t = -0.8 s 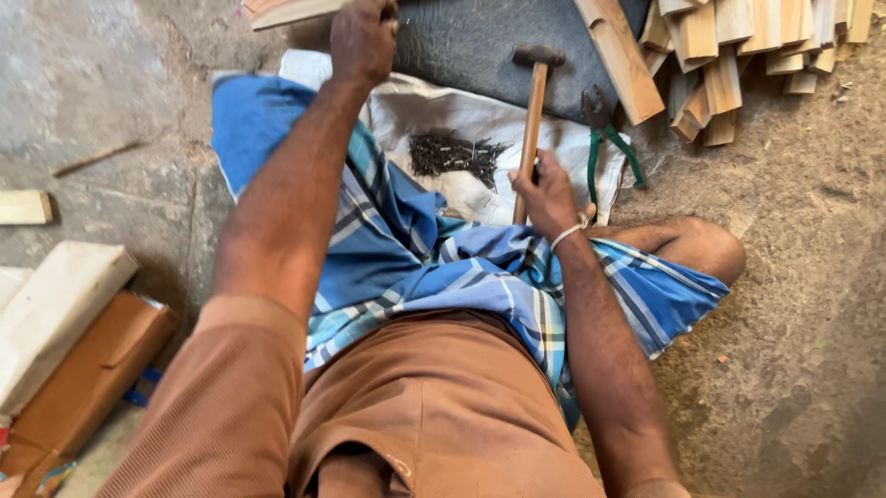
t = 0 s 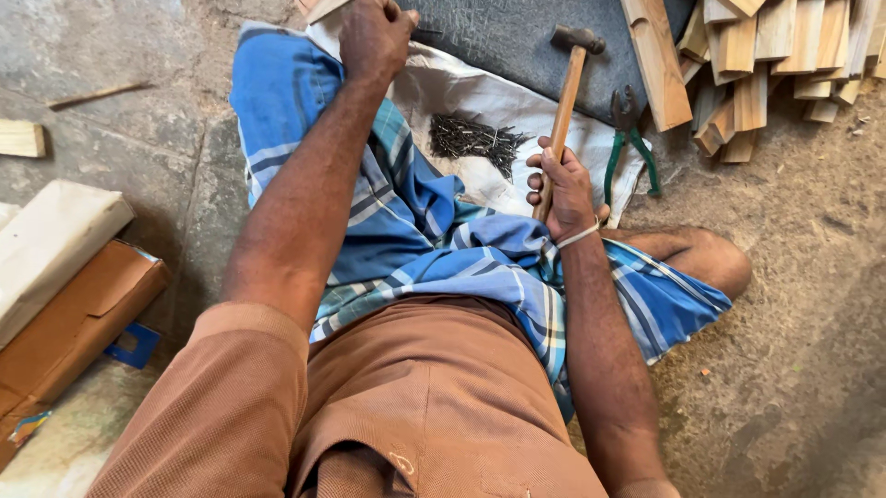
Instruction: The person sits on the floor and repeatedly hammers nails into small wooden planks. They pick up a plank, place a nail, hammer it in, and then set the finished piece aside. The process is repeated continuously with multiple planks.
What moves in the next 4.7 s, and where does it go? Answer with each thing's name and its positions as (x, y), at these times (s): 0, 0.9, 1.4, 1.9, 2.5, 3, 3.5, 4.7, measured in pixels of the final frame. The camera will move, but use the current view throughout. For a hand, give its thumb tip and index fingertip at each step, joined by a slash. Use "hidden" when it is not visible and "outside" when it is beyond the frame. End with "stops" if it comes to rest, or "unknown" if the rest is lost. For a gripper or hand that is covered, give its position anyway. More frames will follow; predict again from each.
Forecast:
hammer with wooden handle: (565, 108) (494, 71) (486, 74) (490, 69) (499, 67) (495, 76) (488, 76) (504, 76)
right hand: (548, 152)/(541, 143) (498, 129)/(514, 113) (495, 131)/(515, 110) (499, 130)/(518, 107) (504, 128)/(523, 106) (502, 126)/(521, 108) (502, 131)/(522, 114) (506, 132)/(522, 123)

